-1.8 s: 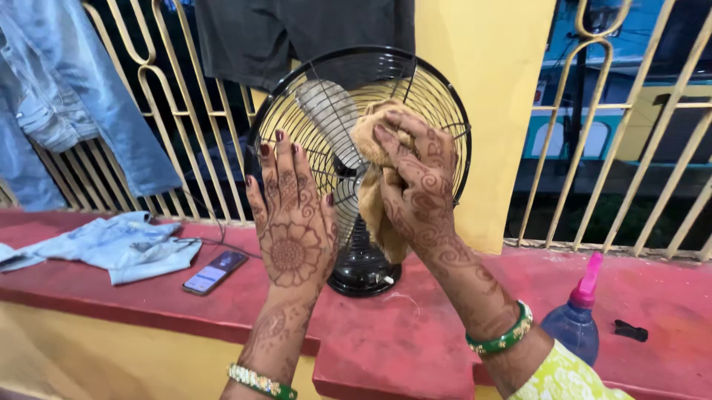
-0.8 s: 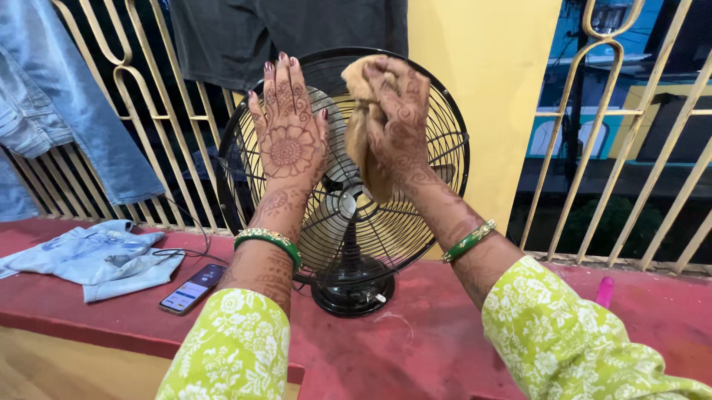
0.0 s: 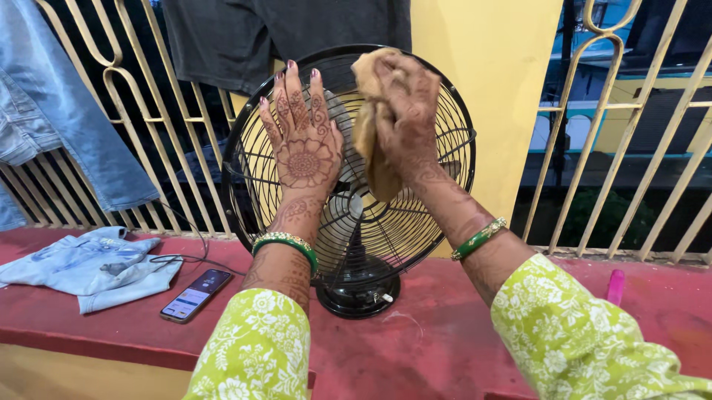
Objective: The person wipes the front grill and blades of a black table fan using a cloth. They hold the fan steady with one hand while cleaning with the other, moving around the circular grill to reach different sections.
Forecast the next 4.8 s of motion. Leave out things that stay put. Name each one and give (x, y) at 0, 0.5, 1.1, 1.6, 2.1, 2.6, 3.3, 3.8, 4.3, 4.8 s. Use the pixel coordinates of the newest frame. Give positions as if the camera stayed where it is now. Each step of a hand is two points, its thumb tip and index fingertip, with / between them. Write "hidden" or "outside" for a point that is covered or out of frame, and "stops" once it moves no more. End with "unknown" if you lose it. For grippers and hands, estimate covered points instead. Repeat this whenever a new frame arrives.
tan cleaning cloth: (373, 117) (373, 115) (354, 122) (346, 117) (355, 128) (373, 121) (350, 117) (358, 116) (366, 113) (380, 112)
right hand: (379, 101)/(375, 60) (379, 99)/(384, 55) (364, 113)/(355, 70) (363, 117)/(344, 76) (367, 110)/(352, 66) (389, 101)/(379, 61) (365, 120)/(348, 71) (369, 118)/(364, 67) (374, 117)/(372, 64) (390, 104)/(388, 52)

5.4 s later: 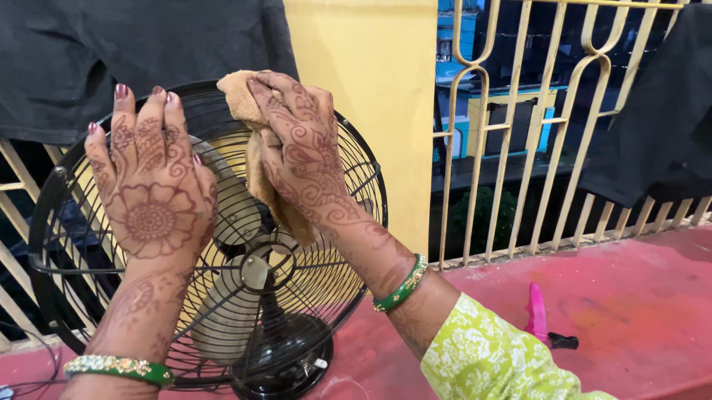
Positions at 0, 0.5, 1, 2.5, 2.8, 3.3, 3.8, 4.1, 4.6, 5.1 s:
tan cleaning cloth: (258, 147) (256, 145) (254, 146) (237, 209) (248, 208) (244, 184) (216, 184) (244, 188) (204, 191) (195, 202)
left hand: (199, 163)/(170, 101) (200, 160)/(170, 101) (198, 155)/(167, 99) (192, 236)/(144, 182) (193, 237)/(141, 180) (180, 203)/(123, 134) (177, 203)/(125, 139) (184, 207)/(136, 141) (180, 206)/(137, 146) (178, 204)/(128, 146)
right hand: (268, 138)/(250, 77) (267, 137)/(247, 79) (267, 140)/(250, 79) (248, 204)/(236, 150) (256, 192)/(243, 147) (255, 169)/(239, 126) (229, 184)/(213, 138) (255, 177)/(239, 135) (236, 201)/(211, 159) (220, 205)/(188, 158)

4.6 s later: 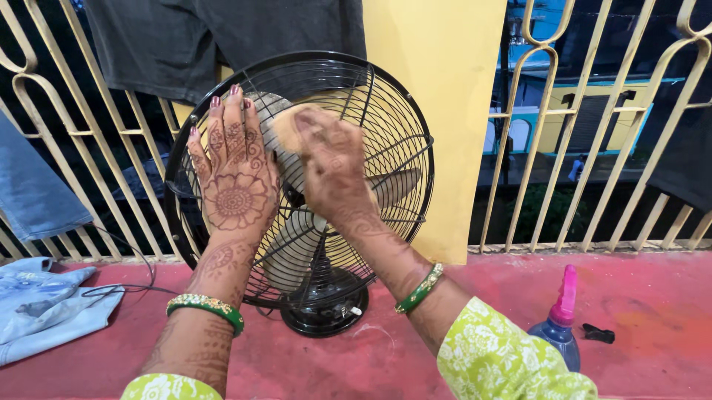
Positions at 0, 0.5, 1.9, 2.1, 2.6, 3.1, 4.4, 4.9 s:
tan cleaning cloth: (294, 142) (287, 150) (256, 170) (250, 169) (257, 154) (255, 174) (256, 178) (262, 174)
left hand: (271, 153)/(245, 100) (271, 151)/(239, 99) (247, 147)/(221, 96) (238, 143)/(212, 97) (248, 125)/(220, 74) (230, 140)/(207, 92) (237, 145)/(220, 88) (242, 136)/(219, 93)
right hand: (317, 153)/(302, 115) (305, 155)/(286, 113) (283, 79)/(278, 39) (286, 79)/(280, 38) (284, 80)/(279, 38) (271, 104)/(282, 45) (307, 195)/(301, 144) (310, 195)/(302, 143)

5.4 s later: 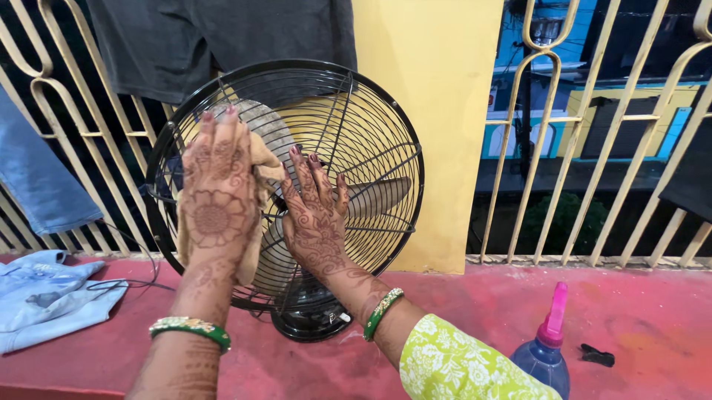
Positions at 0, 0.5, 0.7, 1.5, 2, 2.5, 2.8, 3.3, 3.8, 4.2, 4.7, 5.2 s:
tan cleaning cloth: (256, 200) (267, 202) (267, 212) (256, 220) (250, 227) (239, 231) (240, 234) (248, 244) stops
left hand: (249, 173)/(242, 123) (256, 175)/(247, 137) (249, 194)/(243, 156) (241, 183)/(241, 154) (244, 186)/(244, 152) (238, 195)/(254, 168) (232, 200)/(256, 174) (244, 201)/(253, 165) (251, 210)/(246, 174) (251, 226)/(258, 194) (251, 224)/(254, 189) (250, 209)/(242, 173)

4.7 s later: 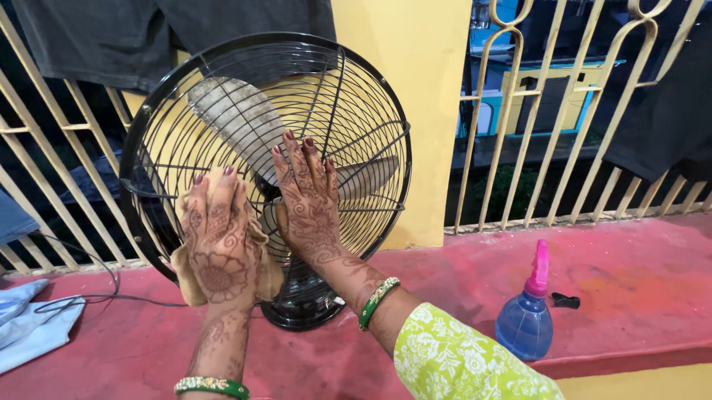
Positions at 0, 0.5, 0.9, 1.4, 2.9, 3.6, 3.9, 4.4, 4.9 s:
tan cleaning cloth: (247, 239) (249, 240) (247, 226) (250, 221) (250, 213) (258, 230) (250, 214) (249, 224) (253, 232)
left hand: (248, 217)/(245, 178) (245, 201)/(231, 161) (248, 194)/(241, 157) (250, 190)/(245, 149) (245, 172)/(238, 137) (261, 203)/(257, 168) (243, 173)/(229, 140) (241, 189)/(232, 151) (253, 202)/(250, 165)

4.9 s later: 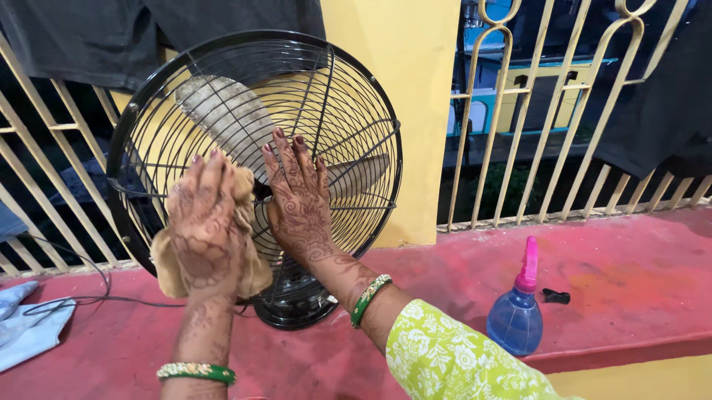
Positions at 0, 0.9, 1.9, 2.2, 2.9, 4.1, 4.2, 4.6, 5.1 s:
tan cleaning cloth: (238, 233) (231, 225) (287, 185) (280, 189) (255, 167) (279, 173) (255, 181) (271, 172) (267, 175)
left hand: (238, 203)/(234, 166) (231, 205)/(228, 166) (202, 124)/(145, 64) (213, 137)/(170, 81) (220, 146)/(175, 92) (225, 151)/(178, 97) (224, 150)/(176, 97) (219, 149)/(169, 94) (224, 151)/(176, 98)
right hand: (277, 200)/(266, 147) (275, 199)/(263, 146) (303, 150)/(296, 119) (276, 181)/(297, 130) (263, 150)/(248, 97) (291, 150)/(282, 104) (271, 164)/(257, 117) (283, 151)/(276, 110) (284, 159)/(272, 112)

